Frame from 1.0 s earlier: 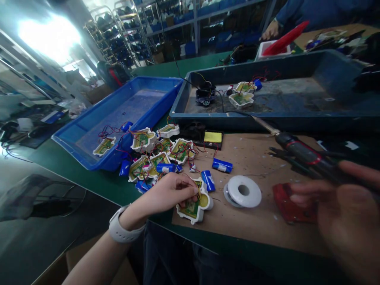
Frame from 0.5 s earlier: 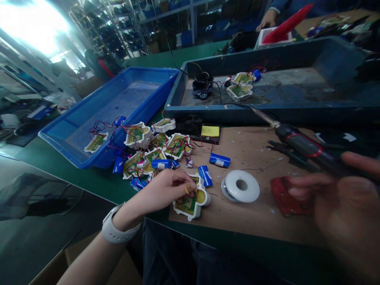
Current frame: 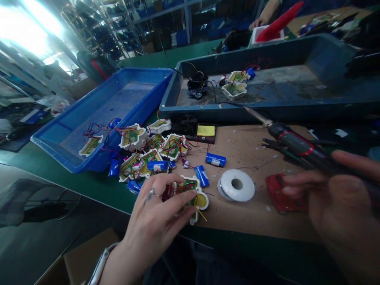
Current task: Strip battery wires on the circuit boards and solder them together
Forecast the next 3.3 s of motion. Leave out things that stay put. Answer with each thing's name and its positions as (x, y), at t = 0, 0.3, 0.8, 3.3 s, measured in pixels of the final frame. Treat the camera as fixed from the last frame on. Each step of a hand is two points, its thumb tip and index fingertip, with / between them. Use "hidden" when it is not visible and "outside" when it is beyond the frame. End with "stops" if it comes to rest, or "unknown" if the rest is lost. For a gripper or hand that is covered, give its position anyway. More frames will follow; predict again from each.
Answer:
black and red soldering iron: (298, 145) (299, 144) (294, 145) (303, 151)
circuit board in white housing with wires: (189, 198) (189, 197) (188, 199) (182, 202)
left hand: (187, 203)/(195, 193) (189, 217)/(201, 219) (191, 235)/(202, 243) (189, 204)/(191, 192)

